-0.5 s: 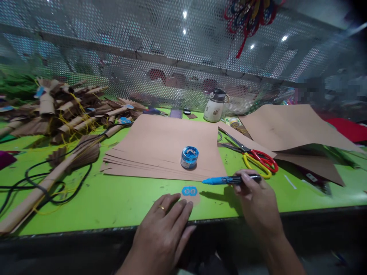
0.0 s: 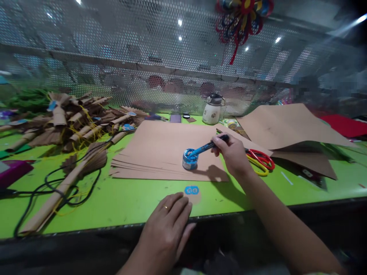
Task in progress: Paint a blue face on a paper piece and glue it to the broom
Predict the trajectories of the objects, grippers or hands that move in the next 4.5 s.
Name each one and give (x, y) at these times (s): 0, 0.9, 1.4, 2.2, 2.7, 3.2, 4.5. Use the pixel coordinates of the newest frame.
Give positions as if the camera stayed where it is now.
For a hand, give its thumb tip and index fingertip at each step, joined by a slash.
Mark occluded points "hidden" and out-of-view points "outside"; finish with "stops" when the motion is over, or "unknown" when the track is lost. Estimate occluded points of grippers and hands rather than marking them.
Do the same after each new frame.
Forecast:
blue and black marker pen: (209, 146) (200, 148) (231, 150) (220, 188) (217, 190) stops
right hand: (213, 138)/(215, 142) (197, 145)/(199, 149) (239, 143)/(239, 146) (227, 181)/(226, 186) (221, 185)/(222, 188) stops

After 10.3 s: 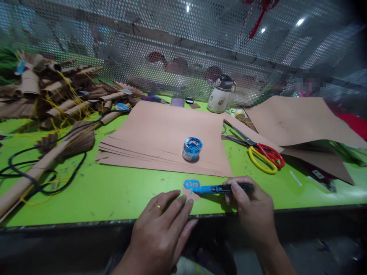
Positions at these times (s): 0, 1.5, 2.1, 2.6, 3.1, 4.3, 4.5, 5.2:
blue and black marker pen: (222, 189) (222, 188) (221, 188) (236, 180) (233, 134) (228, 189) (228, 189) (224, 192)
right hand: (230, 182)/(229, 188) (230, 179)/(230, 188) (229, 178)/(229, 188) (247, 171)/(246, 182) (241, 128)/(236, 129) (235, 182)/(232, 187) (236, 183)/(233, 187) (231, 188)/(229, 189)

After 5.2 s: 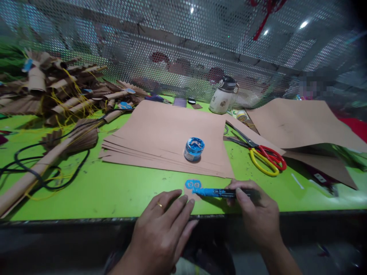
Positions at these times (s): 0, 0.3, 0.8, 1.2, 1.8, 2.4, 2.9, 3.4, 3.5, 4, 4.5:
blue and black marker pen: (226, 193) (230, 193) (227, 193) (225, 193) (231, 188) (236, 186) (230, 189) (224, 189) (223, 190) (223, 190) (228, 190)
right hand: (233, 189)/(231, 190) (237, 189)/(234, 190) (234, 189)/(231, 190) (232, 189)/(229, 190) (240, 184)/(238, 185) (248, 182)/(242, 185) (238, 182)/(236, 185) (229, 188)/(226, 188) (230, 188)/(227, 189) (230, 188)/(227, 188) (236, 186)/(232, 187)

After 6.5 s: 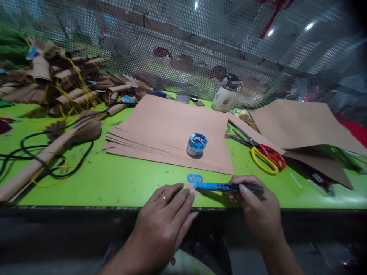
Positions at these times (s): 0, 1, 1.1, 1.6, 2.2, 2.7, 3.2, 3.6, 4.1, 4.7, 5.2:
right hand: (236, 185)/(235, 184) (234, 188)/(233, 186) (235, 188)/(233, 187) (231, 191)/(229, 190) (230, 190)/(229, 189) (232, 190)/(231, 189) (234, 193)/(231, 191) (234, 194)/(231, 192) (237, 192)/(235, 190) stops

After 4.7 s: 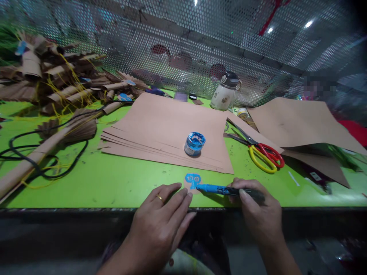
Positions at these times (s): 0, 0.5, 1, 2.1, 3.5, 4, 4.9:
right hand: (237, 190)/(235, 190) (236, 192)/(233, 192) (237, 192)/(235, 192) (236, 193)/(234, 192) (240, 198)/(236, 197) (237, 201)/(233, 197) (242, 196)/(239, 195)

